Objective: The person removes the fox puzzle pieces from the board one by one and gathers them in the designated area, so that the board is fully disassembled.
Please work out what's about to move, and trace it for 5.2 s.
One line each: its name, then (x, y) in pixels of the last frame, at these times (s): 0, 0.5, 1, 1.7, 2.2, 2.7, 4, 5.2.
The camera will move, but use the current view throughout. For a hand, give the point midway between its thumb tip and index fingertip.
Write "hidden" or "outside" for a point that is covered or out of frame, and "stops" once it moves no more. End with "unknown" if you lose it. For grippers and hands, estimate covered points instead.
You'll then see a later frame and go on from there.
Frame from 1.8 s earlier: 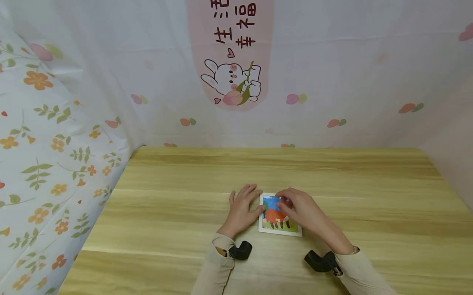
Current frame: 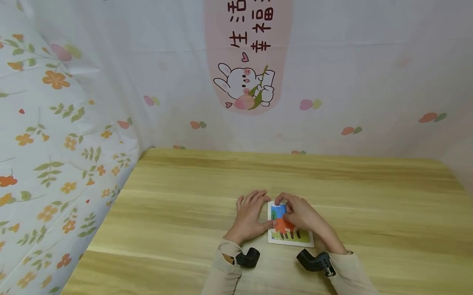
puzzle piece with sky and treetop: (276, 211) (276, 211) (276, 211) (276, 210) (277, 210) (281, 206) (314, 209) (313, 210)
right hand: (283, 211) (283, 210) (284, 210) (283, 211) (283, 211) (288, 209) (321, 211) (319, 212)

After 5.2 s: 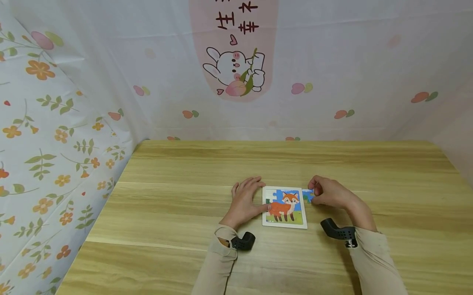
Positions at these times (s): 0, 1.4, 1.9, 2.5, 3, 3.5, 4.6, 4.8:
right hand: (313, 197) (293, 195) stops

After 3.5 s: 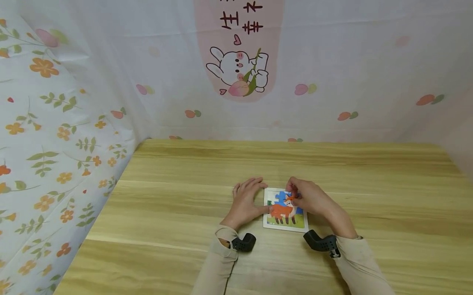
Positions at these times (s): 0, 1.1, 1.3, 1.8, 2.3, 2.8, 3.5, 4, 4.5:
puzzle piece with sky and fox ear: (284, 196) (284, 196) (284, 196) (288, 194) (299, 192) (325, 197) stops
right hand: (293, 197) (292, 196) (293, 197) (297, 195) (311, 193) (337, 198) stops

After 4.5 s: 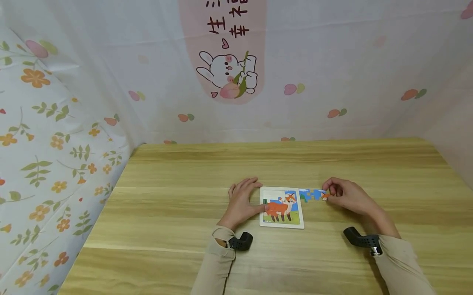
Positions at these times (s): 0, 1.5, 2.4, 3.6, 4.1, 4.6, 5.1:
right hand: (329, 195) (295, 212) (293, 222) (293, 200) stops

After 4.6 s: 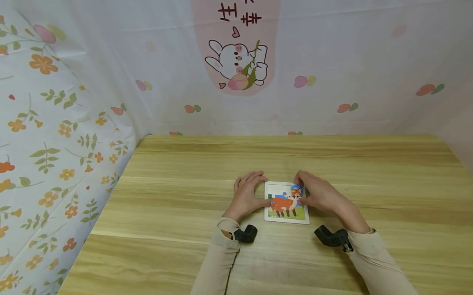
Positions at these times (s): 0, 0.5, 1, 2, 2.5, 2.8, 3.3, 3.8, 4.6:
puzzle piece with fox face: (296, 191) (297, 192) (298, 189) (351, 192) (347, 194) (346, 193) (342, 192) stops
right hand: (300, 194) (301, 194) (303, 190) (355, 193) (351, 195) (350, 195) (346, 194) (346, 192) (348, 189)

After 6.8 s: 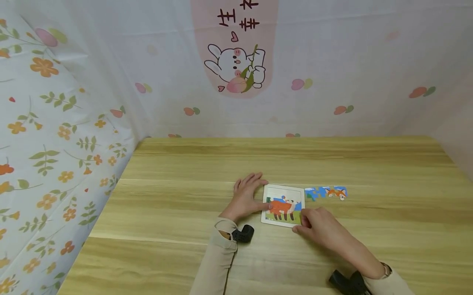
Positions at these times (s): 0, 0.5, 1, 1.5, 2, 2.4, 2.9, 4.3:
right hand: (303, 228) (302, 227) (311, 220) (340, 194) (322, 194) (320, 195) (324, 193) (345, 195)

